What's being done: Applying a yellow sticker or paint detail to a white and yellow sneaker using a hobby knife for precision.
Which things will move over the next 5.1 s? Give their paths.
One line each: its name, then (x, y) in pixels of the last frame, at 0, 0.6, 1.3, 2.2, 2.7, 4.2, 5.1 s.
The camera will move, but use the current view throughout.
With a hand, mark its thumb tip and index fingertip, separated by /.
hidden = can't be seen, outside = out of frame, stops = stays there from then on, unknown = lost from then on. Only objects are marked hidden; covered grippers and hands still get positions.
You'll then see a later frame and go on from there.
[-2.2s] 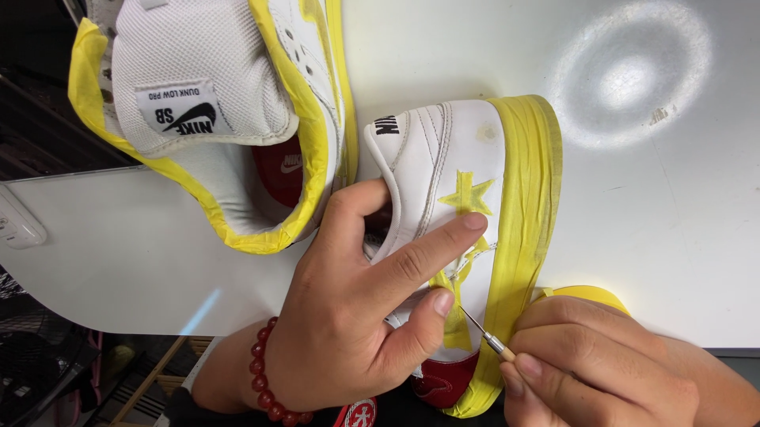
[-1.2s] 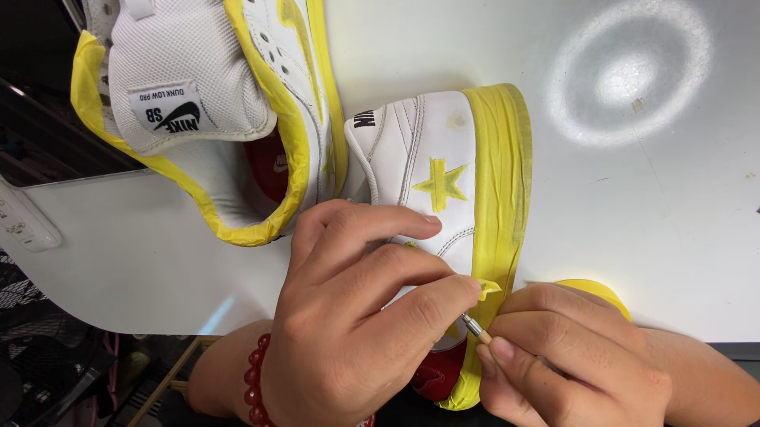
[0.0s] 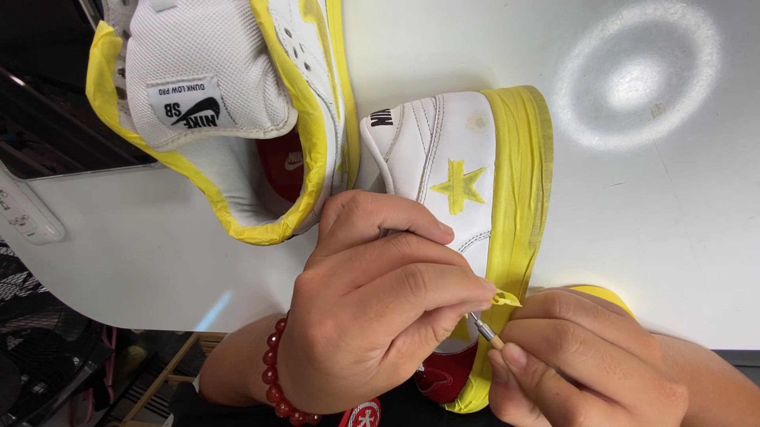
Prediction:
white sneaker with red toe and yellow-taped sole: (465, 237) (465, 236) (431, 229) (431, 229) (431, 229) (439, 237) (442, 254)
hobby knife with wooden handle: (498, 344) (565, 382) outside outside outside (537, 359) outside
small scrap of yellow tape: (505, 299) (480, 293) outside hidden hidden hidden hidden
left hand: (485, 302)/(482, 282) (465, 293)/(456, 272) outside outside outside (373, 276)/(366, 181) (385, 331)/(378, 264)
right hand: (480, 337)/(511, 342) (513, 347)/(549, 347) outside outside outside (461, 320)/(461, 305) (531, 425)/(504, 387)

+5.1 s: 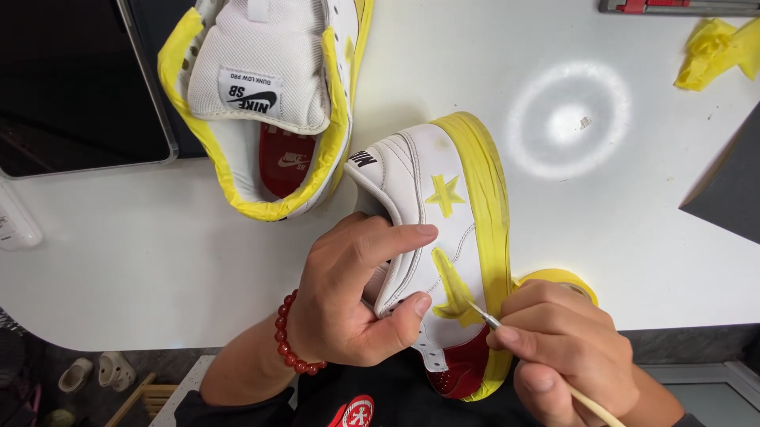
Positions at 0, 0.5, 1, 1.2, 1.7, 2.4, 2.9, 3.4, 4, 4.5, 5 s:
hobby knife with wooden handle: (556, 377) (528, 358) (561, 361) (574, 351) (547, 360) (600, 352) (596, 345) (596, 334) (593, 365) (529, 361) (517, 364)
left hand: (417, 295)/(423, 231) (415, 295)/(419, 236) (413, 295)/(432, 278) (401, 290)/(430, 278) (427, 292)/(422, 204) (431, 288)/(425, 211) stops
right hand: (538, 352)/(516, 327) (489, 343)/(484, 316) (520, 342)/(507, 318) (532, 328)/(519, 304) (479, 329)/(507, 308) (550, 338)/(549, 331) (545, 332)/(545, 330) (546, 323)/(546, 325) (549, 333)/(541, 318) (472, 332)/(489, 327) (478, 360)/(487, 336)

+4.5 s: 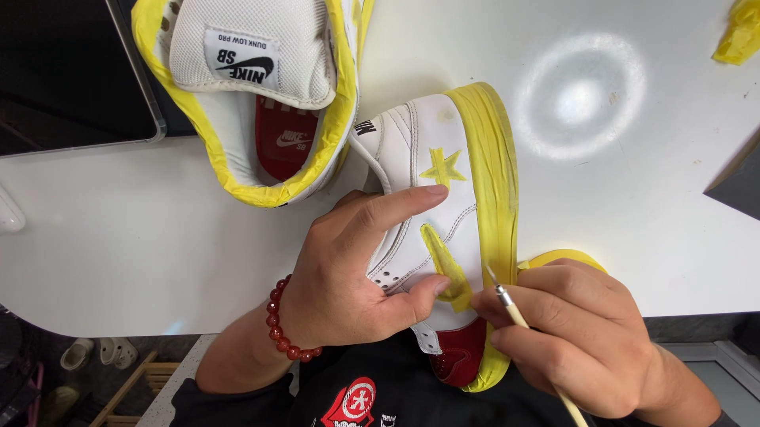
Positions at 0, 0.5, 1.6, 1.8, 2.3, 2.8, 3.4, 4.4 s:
white sneaker with red toe and yellow-taped sole: (449, 232) (448, 232) (450, 232) (447, 232) (451, 233) (449, 231) (453, 231) (437, 217)
hobby knife with wooden handle: (540, 356) (528, 360) (544, 358) (520, 369) (518, 369) (516, 368) (508, 361) (605, 372)
left hand: (434, 278)/(431, 196) (436, 278)/(437, 194) (436, 280)/(433, 200) (437, 280)/(433, 198) (440, 284)/(438, 196) (438, 300)/(438, 199) (443, 304)/(451, 202) (438, 291)/(417, 249)
right hand: (478, 324)/(498, 320) (485, 354)/(496, 330) (482, 316)/(514, 335) (460, 326)/(503, 340) (458, 327)/(495, 337) (456, 330)/(492, 337) (456, 327)/(492, 339) (596, 367)/(594, 341)

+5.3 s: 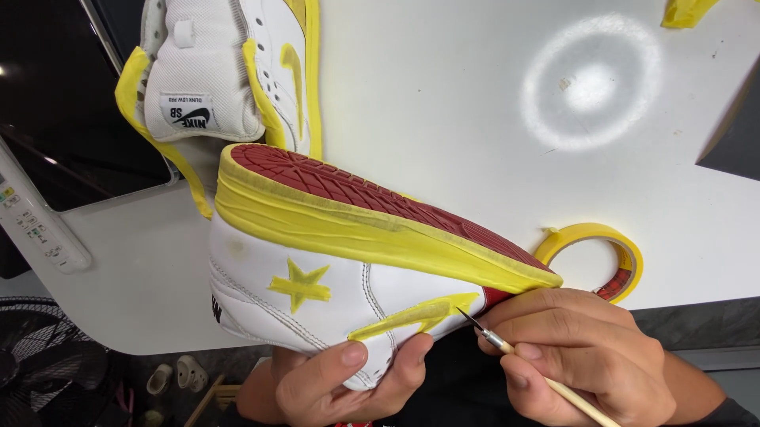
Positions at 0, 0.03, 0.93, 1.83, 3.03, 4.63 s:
hobby knife with wooden handle: (552, 383) (552, 382) (540, 371) (536, 376) (528, 375) (524, 375)
left hand: (383, 337)/(406, 329) (380, 338)/(406, 328) (425, 335)/(404, 354) (428, 337)/(418, 361) (423, 334)/(388, 344) (414, 341)/(414, 359)
right hand: (500, 360)/(531, 352) (502, 360)/(532, 352) (506, 359)/(528, 349) (492, 340)/(519, 339) (488, 337)/(515, 338) (481, 336)/(518, 345)

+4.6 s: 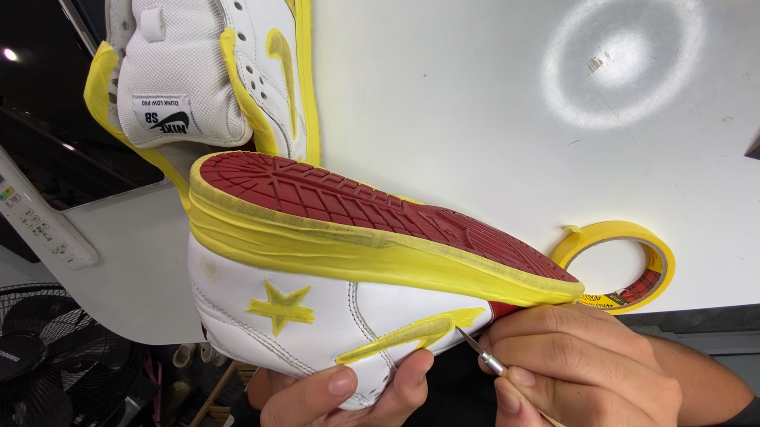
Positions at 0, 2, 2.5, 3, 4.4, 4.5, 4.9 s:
white sneaker with red toe and yellow-taped sole: (366, 282) hidden hidden (366, 282) (368, 262) stops
hobby knife with wooden handle: (534, 406) (534, 394) (538, 392) (545, 395) (547, 378) (551, 373) (560, 380)
right hand: (486, 359)/(528, 371) (484, 359)/(522, 359) (487, 363)/(528, 366) (491, 362)/(526, 363) (477, 324)/(496, 328) (480, 316)/(503, 315) (496, 336)/(511, 322)

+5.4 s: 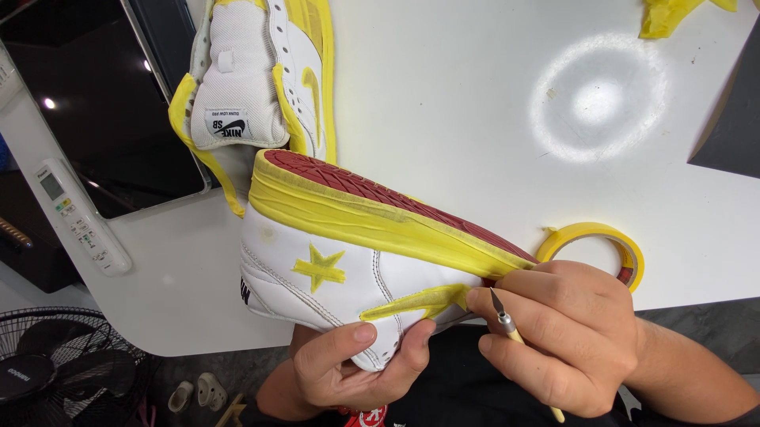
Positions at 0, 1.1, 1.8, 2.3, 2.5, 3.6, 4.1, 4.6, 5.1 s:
white sneaker with red toe and yellow-taped sole: (386, 261) (382, 263) (422, 199) (444, 174) (442, 170) (436, 204) (441, 216) stops
hobby knife with wooden handle: (527, 353) (515, 345) (553, 325) (577, 273) (588, 267) (566, 311) (513, 324) (500, 315) (504, 305)
left hand: (421, 338)/(389, 327) (425, 332)/(363, 324) (462, 281)/(464, 261) (460, 246)/(478, 219) (459, 243)/(476, 216) (422, 257)/(450, 236) (446, 267)/(426, 224) (447, 272)/(429, 226) (449, 279)/(428, 234)
right hand: (482, 329)/(495, 322) (475, 329)/(499, 332) (492, 290)/(521, 293) (509, 258)/(538, 240) (515, 240)/(548, 229) (484, 278)/(515, 269) (469, 283)/(486, 281) (480, 311)/(480, 290) (457, 291)/(473, 277)

